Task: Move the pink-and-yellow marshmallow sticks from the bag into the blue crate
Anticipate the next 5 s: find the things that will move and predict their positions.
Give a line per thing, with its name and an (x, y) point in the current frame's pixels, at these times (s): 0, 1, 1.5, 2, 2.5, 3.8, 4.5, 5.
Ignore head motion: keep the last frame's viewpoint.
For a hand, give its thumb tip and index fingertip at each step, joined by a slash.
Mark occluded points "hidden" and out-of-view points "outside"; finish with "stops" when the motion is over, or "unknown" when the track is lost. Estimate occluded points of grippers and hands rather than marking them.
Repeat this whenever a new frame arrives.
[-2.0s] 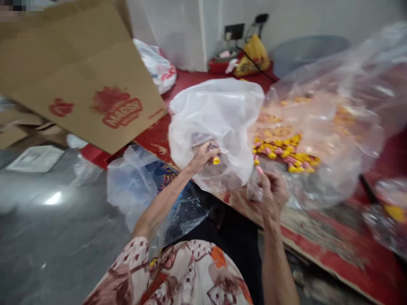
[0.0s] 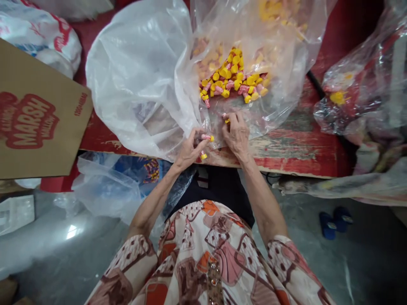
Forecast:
pink-and-yellow marshmallow stick: (203, 156) (189, 166) hidden hidden hidden hidden hidden hidden
pink-and-yellow marshmallow stick: (208, 137) (186, 149) (154, 181) (150, 176) hidden (174, 153) (183, 149) (178, 160)
left hand: (209, 139)/(205, 135) (185, 154)/(183, 148) (150, 174)/(148, 170) (148, 176)/(138, 163) (193, 157)/(196, 135) (172, 156)/(170, 145) (178, 153)/(181, 143) (163, 163)/(183, 160)

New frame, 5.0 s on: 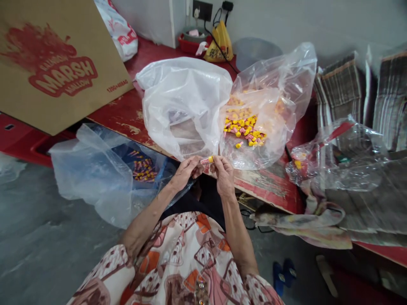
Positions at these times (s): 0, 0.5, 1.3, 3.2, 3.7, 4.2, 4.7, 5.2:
pink-and-yellow marshmallow stick: (207, 160) (149, 174) hidden hidden hidden hidden hidden hidden
pink-and-yellow marshmallow stick: hidden (236, 147) (228, 151) hidden hidden hidden (192, 151) (199, 157)
pink-and-yellow marshmallow stick: hidden hidden hidden hidden hidden hidden (225, 142) (245, 159)
left hand: (202, 156)/(206, 163) (154, 163)/(150, 166) (183, 122)/(184, 117) (216, 169)/(218, 170) (184, 120)/(185, 113) unknown
right hand: (214, 155)/(211, 163) (233, 147)/(235, 144) (226, 148)/(228, 152) (232, 137)/(227, 138) unknown

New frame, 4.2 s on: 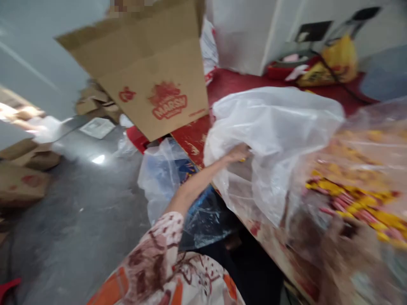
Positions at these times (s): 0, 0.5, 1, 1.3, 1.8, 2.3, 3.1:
pink-and-yellow marshmallow stick: hidden (245, 199) (252, 211) (256, 217) (264, 229) hidden hidden
pink-and-yellow marshmallow stick: hidden (305, 213) (345, 257) (355, 270) (299, 240) hidden hidden
right hand: (329, 203)/(318, 206) (320, 222)/(309, 223) (355, 266)/(338, 263) (372, 283)/(352, 278) (308, 249)/(296, 248) (370, 240)/(378, 221) (347, 229)/(344, 215)

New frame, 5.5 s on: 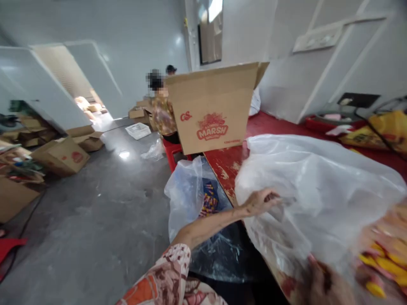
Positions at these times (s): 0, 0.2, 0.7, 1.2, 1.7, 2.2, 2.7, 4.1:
pink-and-yellow marshmallow stick: (370, 274) (370, 274) (370, 274) (388, 297) outside (324, 239) (311, 247) outside
left hand: (278, 202)/(280, 198) (294, 219)/(298, 214) outside outside outside outside (289, 243)/(305, 242) outside
right hand: (312, 258)/(309, 266) (327, 260)/(324, 268) outside (368, 275)/(361, 264) outside (338, 249)/(328, 243) (318, 245)/(309, 244) outside

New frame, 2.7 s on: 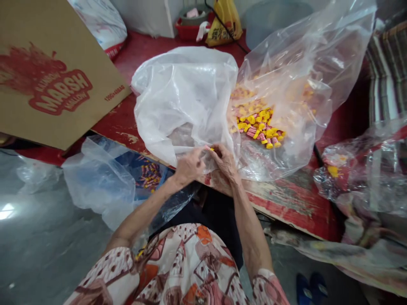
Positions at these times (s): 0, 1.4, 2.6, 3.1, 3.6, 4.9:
pink-and-yellow marshmallow stick: (211, 150) (226, 178) (187, 173) hidden hidden hidden
pink-and-yellow marshmallow stick: hidden hidden (215, 161) (207, 162) (206, 160) hidden
left hand: (198, 159)/(205, 151) (227, 177)/(227, 177) (191, 173)/(189, 172) (180, 135)/(183, 130) (181, 144)/(183, 139) (229, 177)/(228, 176)
right hand: (208, 147)/(208, 149) (258, 180)/(252, 174) (215, 159)/(213, 158) (208, 164)/(205, 160) (204, 159)/(205, 159) (256, 179)/(250, 174)

